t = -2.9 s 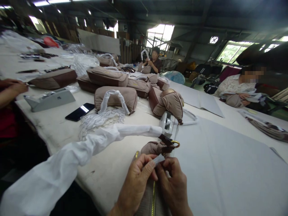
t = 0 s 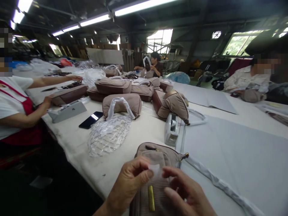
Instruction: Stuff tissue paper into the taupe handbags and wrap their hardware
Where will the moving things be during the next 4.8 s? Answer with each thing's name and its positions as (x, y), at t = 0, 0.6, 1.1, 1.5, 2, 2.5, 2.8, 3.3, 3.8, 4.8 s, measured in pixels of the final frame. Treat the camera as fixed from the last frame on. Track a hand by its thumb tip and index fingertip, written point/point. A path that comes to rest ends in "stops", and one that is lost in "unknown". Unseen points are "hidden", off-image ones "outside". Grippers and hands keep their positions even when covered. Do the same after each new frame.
taupe handbag with wrapped strap: (155, 183) (153, 182) (149, 175) (149, 174) (151, 174) (149, 175) (148, 175) (148, 175) (149, 176) (149, 173)
small white tissue piece: (154, 172) (140, 155) (135, 150) (145, 149) (144, 145) (142, 145) (141, 147) (141, 150) (143, 152) (141, 153)
left hand: (151, 168)/(150, 173) (139, 153)/(139, 152) (132, 149)/(133, 151) (142, 148)/(143, 149) (148, 146)/(147, 144) (147, 146)/(145, 149) (145, 146)/(145, 149) (141, 151)/(145, 151) (141, 152)/(146, 152) (143, 153)/(143, 157)

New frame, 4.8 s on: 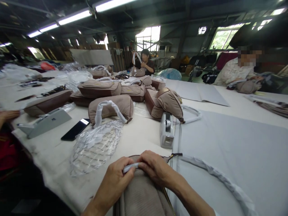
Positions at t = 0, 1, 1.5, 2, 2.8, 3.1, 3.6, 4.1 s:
taupe handbag with wrapped strap: (142, 195) (143, 189) (141, 200) (136, 202) (139, 211) (137, 215) outside outside
small white tissue piece: (131, 167) (132, 166) (133, 168) (129, 169) (131, 173) (127, 175) (122, 172) hidden
clear tape strip: hidden (170, 142) (156, 148) (135, 170) (135, 170) hidden hidden hidden
left hand: (134, 167)/(135, 171) (133, 165)/(134, 168) (129, 170)/(134, 170) (128, 173)/(132, 170) (130, 173)/(133, 175) (129, 176)/(130, 178) (129, 171)/(127, 174) (127, 167)/(124, 171)
right hand: (143, 160)/(142, 160) (167, 140)/(173, 144) (155, 149)/(160, 152) (130, 166)/(140, 169) (135, 178)/(140, 164) (133, 177)/(136, 168) (133, 173)/(132, 172) (128, 171)/(130, 169)

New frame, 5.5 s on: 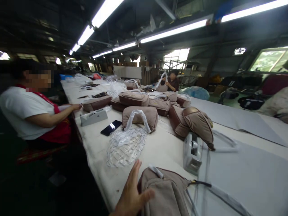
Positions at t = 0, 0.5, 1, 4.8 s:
taupe handbag with wrapped strap: (166, 195) (154, 145) (144, 90) (152, 92)
taupe handbag with wrapped strap: (198, 124) (198, 124) (198, 124) (176, 202)
left hand: (153, 188)/(145, 168) (126, 132)/(134, 131) (165, 100)/(161, 101) (148, 163)/(149, 166)

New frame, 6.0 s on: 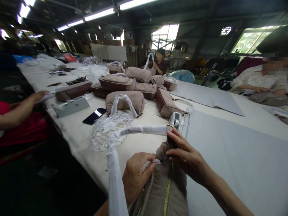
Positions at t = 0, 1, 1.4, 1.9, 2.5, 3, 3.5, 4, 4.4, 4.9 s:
taupe handbag with wrapped strap: (166, 187) (167, 188) (165, 189) (164, 187) (162, 184) (160, 182) (161, 182) (161, 184) (161, 184) (162, 187)
small white tissue piece: (152, 163) (162, 167) (164, 166) (171, 168) (161, 160) (159, 165) (159, 165) (156, 160) (150, 160) (152, 162)
left hand: (154, 162)/(155, 163) (163, 157)/(163, 158) (156, 146)/(164, 159) (164, 155)/(163, 160) (163, 157)/(160, 159) (160, 157)/(158, 161) (161, 156)/(160, 159) (157, 157)/(158, 157) (154, 157)/(153, 156) (154, 163)/(156, 163)
right hand: (172, 156)/(168, 156) (178, 155)/(171, 150) (163, 160)/(169, 168) (169, 162)/(167, 167) (167, 156)/(167, 153) (167, 152)/(166, 157) (164, 154)/(160, 159) (160, 151)/(161, 157) (158, 151)/(159, 156) (163, 158)/(160, 161)

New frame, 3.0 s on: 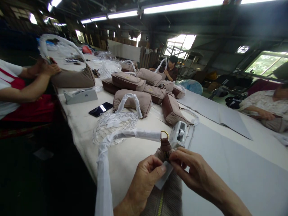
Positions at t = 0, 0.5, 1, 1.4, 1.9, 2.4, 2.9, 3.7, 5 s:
taupe handbag with wrapped strap: (164, 192) (165, 193) (164, 194) (164, 194) (165, 198) (166, 202) (166, 200) (164, 202) (166, 183)
small white tissue piece: (164, 174) (164, 174) (161, 168) (154, 166) (156, 169) (162, 166) (155, 169) (159, 166) (157, 170)
left hand: (167, 165)/(163, 169) (168, 164)/(165, 167) (163, 165)/(162, 164) (159, 164)/(158, 162) (158, 170)/(160, 170) (156, 175)/(162, 176) (154, 171)/(157, 169) (155, 174)/(162, 175) (161, 169)/(155, 174)
right hand: (174, 162)/(173, 167) (170, 163)/(166, 167) (167, 159)/(167, 165) (165, 159)/(164, 164) (169, 167)/(165, 169) (170, 166)/(158, 163) (165, 165)/(158, 164) (164, 165)/(157, 161) (190, 144)/(190, 147)

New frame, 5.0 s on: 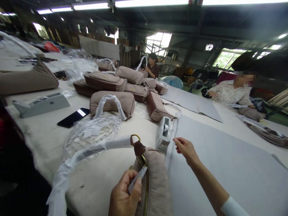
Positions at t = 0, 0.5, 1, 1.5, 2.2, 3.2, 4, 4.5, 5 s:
taupe handbag with wrapped strap: (151, 189) (154, 190) (156, 197) (161, 200) (159, 210) (160, 206) (143, 177) (158, 176) (158, 176)
small white tissue piece: (138, 178) (140, 177) (141, 183) (139, 189) (143, 183) (135, 192) (156, 179) hidden hidden
small white tissue piece: hidden hidden hidden hidden hidden hidden hidden (90, 131) (117, 160)
clear tape strip: hidden (168, 143) (153, 183) (144, 180) (146, 179) hidden hidden hidden hidden
left hand: (144, 175)/(139, 181) (145, 174)/(141, 179) (141, 181)/(143, 182) (142, 181)/(143, 181) (143, 184)/(143, 189) (132, 182)/(139, 194) (105, 203)/(109, 181) (88, 131)/(86, 131) (115, 163)/(113, 156)
right hand: (174, 138)/(174, 142) (167, 142)/(171, 145) (154, 184)/(161, 192) (143, 178)/(151, 183) (146, 187)/(156, 181) (148, 184)/(142, 182) unknown

